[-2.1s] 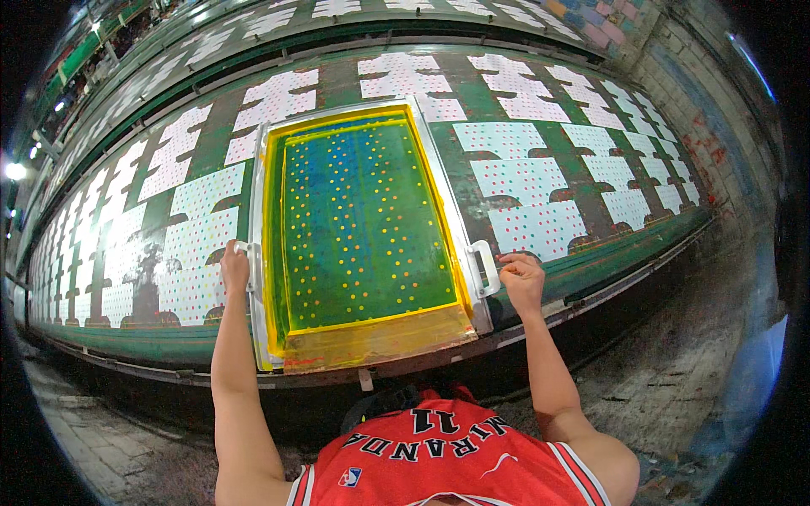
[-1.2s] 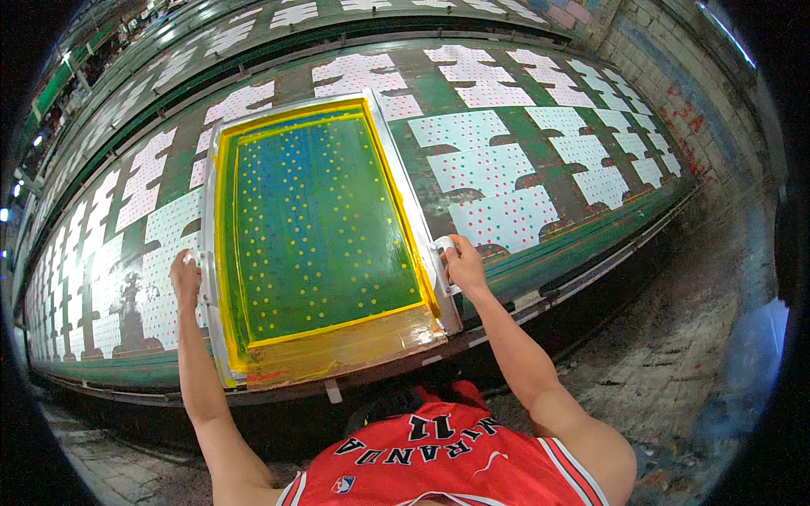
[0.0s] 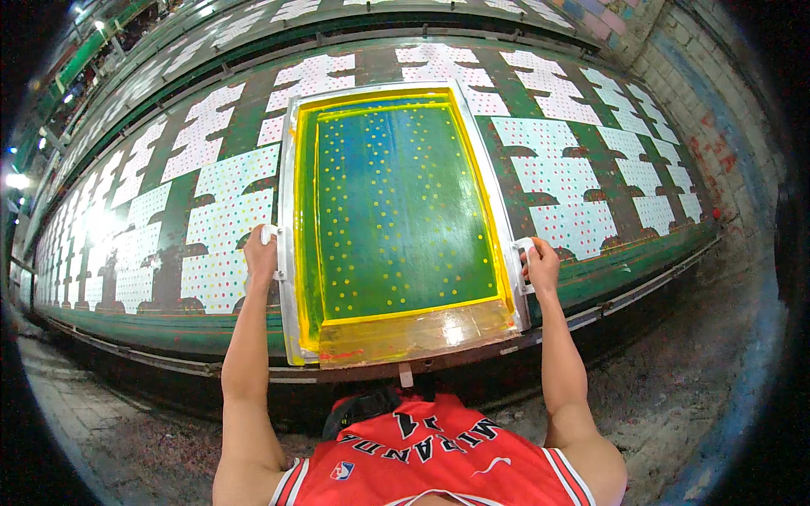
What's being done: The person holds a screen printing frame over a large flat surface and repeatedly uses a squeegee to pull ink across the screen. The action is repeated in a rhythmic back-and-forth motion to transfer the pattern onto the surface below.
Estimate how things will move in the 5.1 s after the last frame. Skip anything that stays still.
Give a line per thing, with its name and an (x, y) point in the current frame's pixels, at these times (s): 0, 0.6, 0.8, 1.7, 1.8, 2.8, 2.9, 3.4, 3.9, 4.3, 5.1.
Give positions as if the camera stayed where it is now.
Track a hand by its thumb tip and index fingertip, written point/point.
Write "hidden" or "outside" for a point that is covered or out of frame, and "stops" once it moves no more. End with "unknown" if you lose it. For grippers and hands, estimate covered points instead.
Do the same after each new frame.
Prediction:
wooden squeegee: (419, 334) (427, 332) (427, 332) (427, 316) (427, 319) (409, 194) (406, 167) (394, 109) (390, 107) (400, 158) (431, 330)
left hand: (272, 236)/(263, 225) (281, 237)/(272, 224) (281, 237)/(271, 224) (290, 238)/(282, 224) (290, 238)/(282, 223) (287, 245)/(277, 229) (286, 247)/(277, 231) (284, 249)/(275, 236) (284, 251)/(276, 238) (285, 246)/(277, 232) (284, 240)/(278, 221)
right hand: (532, 248)/(528, 241) (537, 247)/(534, 239) (535, 247)/(534, 240) (445, 324)/(441, 313) (443, 325)/(441, 315) (420, 200)/(421, 193) (416, 174)/(417, 169) (400, 111)/(403, 108) (395, 109)/(399, 106) (406, 160)/(409, 155) (419, 349)/(439, 328)

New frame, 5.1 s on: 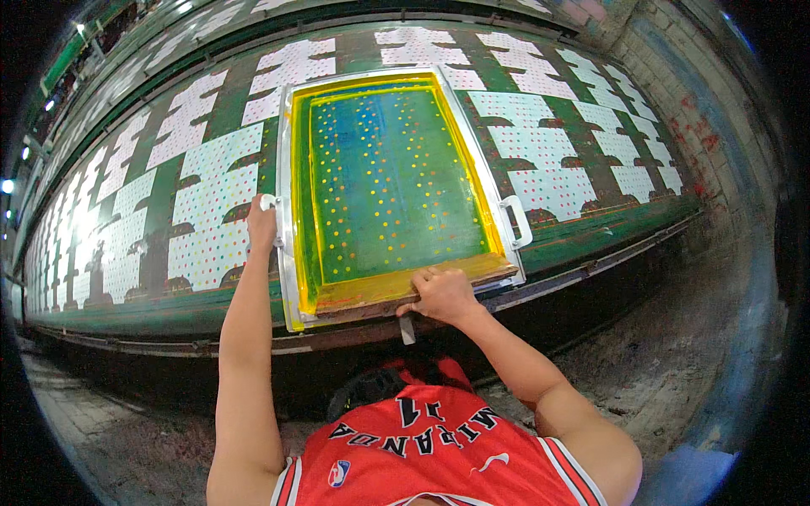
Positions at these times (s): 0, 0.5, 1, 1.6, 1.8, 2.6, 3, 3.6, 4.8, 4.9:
aluminium screen printing frame with green mesh: (390, 187) (390, 183) (395, 182) (394, 176) (410, 160) (530, 159) (539, 161) (544, 164) (538, 169) (537, 169)
wooden squeegee: (418, 288) (421, 293) (418, 290) (415, 290) (433, 276) (566, 252) (573, 252) (576, 250) stops
left hand: (270, 212)/(263, 195) (267, 214)/(258, 198) (260, 215)/(254, 207) (252, 208)/(247, 209) (259, 189)/(253, 192) (422, 186)/(413, 184) (440, 185)/(432, 181) (445, 183)/(434, 180) (455, 179)/(442, 175) (454, 180)/(441, 177)
right hand: (406, 308)/(425, 287) (469, 263)/(474, 250) (509, 218)/(514, 208) (512, 220)/(509, 212) (529, 209)/(526, 201) (606, 198)/(605, 196) (612, 198)/(611, 198) (614, 197)/(616, 194) (587, 255)/(588, 245) (584, 256)/(586, 245)

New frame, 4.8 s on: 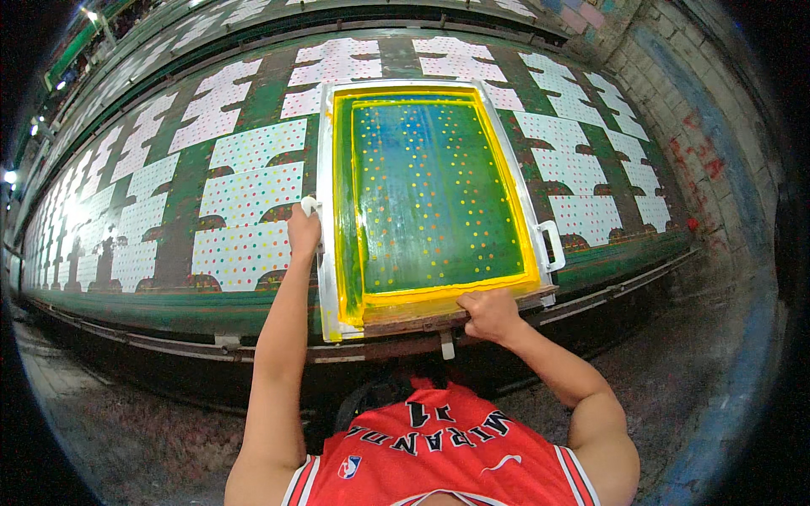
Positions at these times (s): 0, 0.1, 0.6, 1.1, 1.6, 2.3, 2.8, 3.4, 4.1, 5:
aluminium screen printing frame with green mesh: (432, 200) (431, 200) (422, 197) (417, 195) (415, 195) (424, 202) (431, 199) (445, 197) (438, 196) (567, 180)
wooden squeegee: (459, 310) (459, 310) (435, 192) (416, 106) (416, 93) (439, 188) (454, 306) (455, 306) (448, 307) (588, 270)
left hand: (315, 213)/(305, 209) (314, 214)/(304, 210) (311, 221)/(300, 218) (306, 223)/(297, 224) (304, 223)/(296, 224) (307, 216)/(297, 215) (308, 210)/(298, 210) (296, 209)/(289, 206) (298, 213)/(296, 217) (465, 187)/(459, 190)
right hand: (469, 319)/(470, 306) (464, 320)/(466, 306) (442, 201)/(445, 193) (418, 111)/(421, 107) (419, 92)/(421, 88) (445, 192)/(447, 187) (448, 321)/(460, 304) (550, 259)/(556, 254) (544, 243)/(542, 245) (630, 223)/(627, 226)

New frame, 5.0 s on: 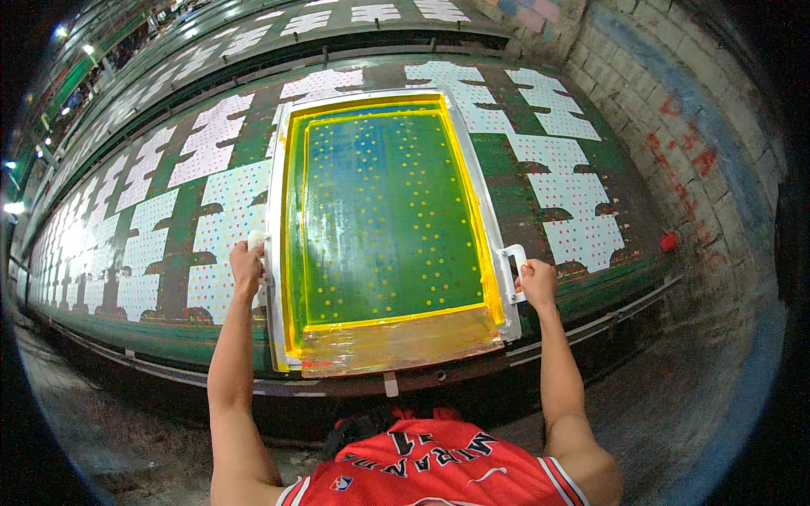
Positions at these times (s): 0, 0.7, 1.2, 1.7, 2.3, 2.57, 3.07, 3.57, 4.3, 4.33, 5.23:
aluminium screen printing frame with green mesh: (387, 221) (418, 227) (407, 231) (412, 228) (417, 236) (416, 235) (411, 233) (406, 228) (409, 236) (410, 236) (419, 235)
wooden squeegee: (401, 343) (432, 343) (429, 339) (435, 334) (443, 331) (440, 339) (413, 202) (398, 127) (405, 142) (406, 145) (437, 347)
left hand: (259, 245)/(259, 248) (288, 249)/(283, 251) (296, 250)/(285, 254) (301, 248)/(291, 247) (303, 247)/(293, 242) (302, 250)/(292, 245) (298, 257)/(289, 253) (295, 260)/(288, 260) (295, 263)/(289, 262) (295, 264)/(289, 261) (298, 245)/(291, 247)
right hand: (522, 267)/(519, 270) (545, 271)/(542, 275) (497, 314)/(505, 292) (477, 356)/(460, 334) (461, 339)/(456, 328) (459, 342)/(451, 325) (427, 209)/(428, 202) (408, 130)/(409, 126) (413, 138)/(415, 134) (415, 142)/(416, 138) (438, 359)/(451, 341)

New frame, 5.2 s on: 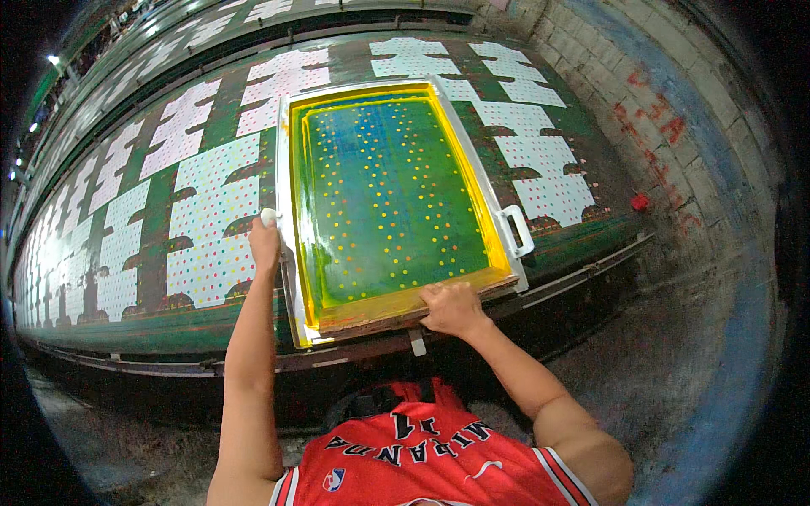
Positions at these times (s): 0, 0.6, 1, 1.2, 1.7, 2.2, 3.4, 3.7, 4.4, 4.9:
aluminium screen printing frame with green mesh: (391, 200) (393, 199) (391, 197) (389, 196) (396, 183) (511, 158) (538, 170) (520, 178) (531, 176) (531, 179)
wooden squeegee: (419, 305) (417, 304) (414, 305) (412, 306) (422, 299) (545, 252) (570, 252) (577, 247) (579, 231) (584, 243)
left hand: (272, 219)/(265, 221) (261, 220)/(255, 220) (257, 223)/(253, 223) (259, 225)/(253, 227) (247, 205)/(248, 209) (391, 175)/(385, 180) (446, 187)/(434, 191) (446, 185)/(432, 188) (456, 182)/(443, 168) (454, 184)/(445, 169)
right hand: (421, 317)/(432, 298) (509, 247)/(516, 233) (509, 229)/(511, 222) (509, 229)/(508, 228) (519, 224)/(516, 222) (592, 197)/(590, 196) (606, 204)/(607, 201) (597, 247)/(595, 229) (587, 235)/(579, 230) (591, 247)/(587, 239)

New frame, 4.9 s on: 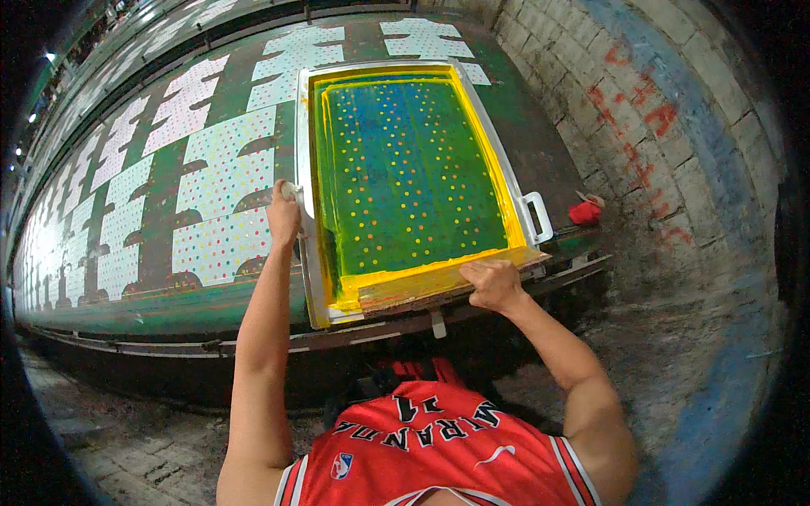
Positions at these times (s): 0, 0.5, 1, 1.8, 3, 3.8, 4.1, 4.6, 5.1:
aluminium screen printing frame with green mesh: (409, 183) (406, 178) (397, 171) (397, 171) (406, 184) (424, 182) (418, 182) (414, 185) (428, 179)
wooden squeegee: (456, 281) (428, 178) (392, 85) (396, 75) (432, 288) (438, 296) (431, 298) stops
left hand: (290, 196)/(283, 180) (289, 203)/(281, 189) (287, 208)/(277, 191) (285, 210)/(274, 196) (285, 197)/(275, 183) (270, 208)/(264, 194) (268, 211)/(262, 195) (259, 206)/(259, 199) (272, 186)/(273, 180)
right hand: (475, 285)/(469, 274) (447, 177)/(443, 171) (402, 89)/(399, 86) (404, 75)/(405, 70) (436, 306)/(448, 283) (544, 226)/(547, 221) (526, 228)/(531, 218) (522, 215)/(523, 224) (540, 225)/(536, 233)

